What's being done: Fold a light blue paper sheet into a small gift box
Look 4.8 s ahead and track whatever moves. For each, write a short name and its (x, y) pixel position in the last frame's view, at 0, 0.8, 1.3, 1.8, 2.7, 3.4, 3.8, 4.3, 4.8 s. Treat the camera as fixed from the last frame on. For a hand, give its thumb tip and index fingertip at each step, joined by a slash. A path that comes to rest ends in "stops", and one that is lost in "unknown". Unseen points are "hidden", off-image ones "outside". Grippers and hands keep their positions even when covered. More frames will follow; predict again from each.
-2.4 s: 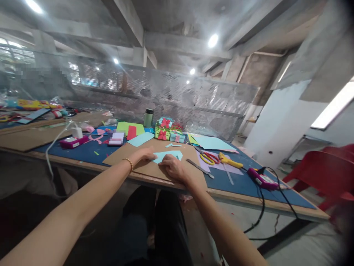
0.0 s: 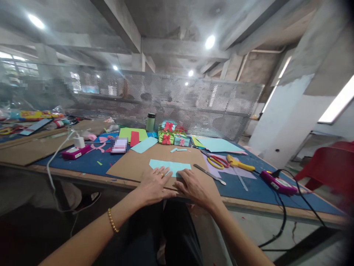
creased light blue paper sheet: (170, 167) (171, 169) (171, 169) (170, 167) (171, 168) (175, 172) (177, 164) (182, 172) (181, 171)
left hand: (176, 196)/(174, 174) (176, 204)/(177, 177) (175, 206)/(177, 177) (176, 205)/(176, 176) (175, 176)/(176, 166) (157, 171)/(165, 166) (160, 160)/(162, 158) (179, 154)/(173, 163) (179, 155)/(174, 165)
right hand: (177, 182)/(179, 181) (179, 181)/(180, 182) (180, 183)/(179, 178) (179, 182)/(178, 176) (183, 178)/(180, 175) (179, 166)/(178, 166) (181, 160)/(186, 162) (176, 163)/(185, 164) (176, 162)/(184, 165)

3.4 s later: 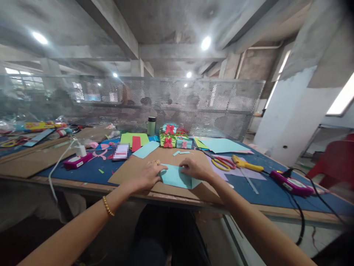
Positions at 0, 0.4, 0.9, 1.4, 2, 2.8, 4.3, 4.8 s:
creased light blue paper sheet: (178, 177) (180, 168) (185, 177) (184, 176) (185, 175) (184, 172) (176, 168) (180, 177)
left hand: (160, 177)/(167, 171) (162, 165)/(164, 163) (181, 159)/(176, 168) (181, 160)/(177, 169) (182, 158)/(177, 166) (185, 163)/(182, 170) (159, 160)/(154, 164) (167, 156)/(159, 164)
right hand: (182, 170)/(181, 170) (184, 164)/(189, 166) (179, 167)/(188, 169) (179, 167)/(187, 169) (184, 164)/(191, 168) (181, 166)/(190, 171) (197, 165)/(203, 172) (195, 159)/(194, 164)

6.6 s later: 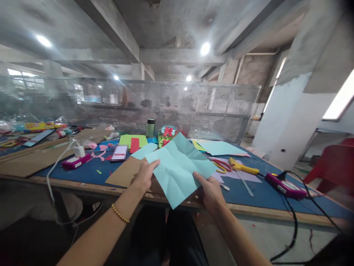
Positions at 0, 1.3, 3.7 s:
creased light blue paper sheet: (180, 168) (167, 184) (176, 185)
left hand: (163, 160)/(160, 159) (154, 165)/(152, 163) (162, 170)/(163, 174)
right hand: (195, 172)/(194, 170) (167, 190)/(161, 181) (170, 193)/(164, 183)

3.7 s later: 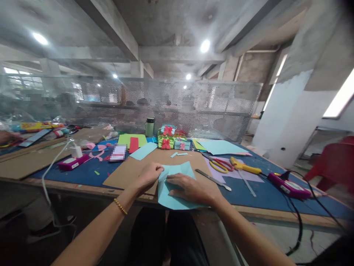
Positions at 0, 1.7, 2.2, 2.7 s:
yellow hot glue gun: (242, 166) (206, 154) (187, 160) (185, 161)
right hand: (170, 195)/(164, 184) (210, 157)/(206, 158) (188, 167)/(190, 170) (186, 168)/(187, 171)

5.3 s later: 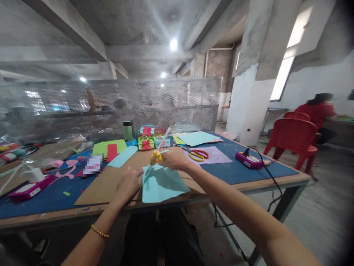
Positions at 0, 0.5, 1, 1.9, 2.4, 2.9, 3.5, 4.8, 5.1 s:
yellow hot glue gun: (157, 157) (157, 158) (157, 157) (165, 150) (161, 155) (158, 156) (159, 156) (159, 157) (163, 151)
right hand: (159, 163)/(162, 164) (159, 163)/(162, 164) (159, 163)/(163, 163) (168, 157)/(170, 160) (165, 160)/(167, 162) (163, 161)/(165, 163) (164, 162)/(166, 163) (164, 162)/(167, 164) (168, 157)/(170, 159)

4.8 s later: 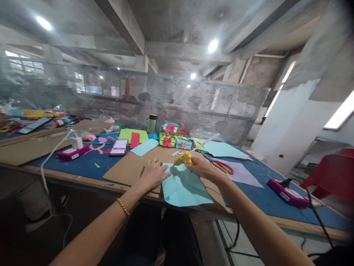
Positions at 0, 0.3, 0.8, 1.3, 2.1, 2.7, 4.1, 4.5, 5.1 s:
creased light blue paper sheet: (184, 186) (184, 185) (181, 186) (183, 185) (181, 185) (179, 184) (177, 186) stops
yellow hot glue gun: (185, 159) (191, 155) (232, 160) (240, 172) (240, 175) stops
right hand: (186, 165)/(188, 168) (192, 161)/(193, 164) (232, 165)/(230, 164) (240, 173)/(238, 168) (179, 156)/(178, 167) (174, 166)/(180, 174) (175, 172)/(172, 168) (175, 172)/(173, 169) (175, 171)/(174, 174)

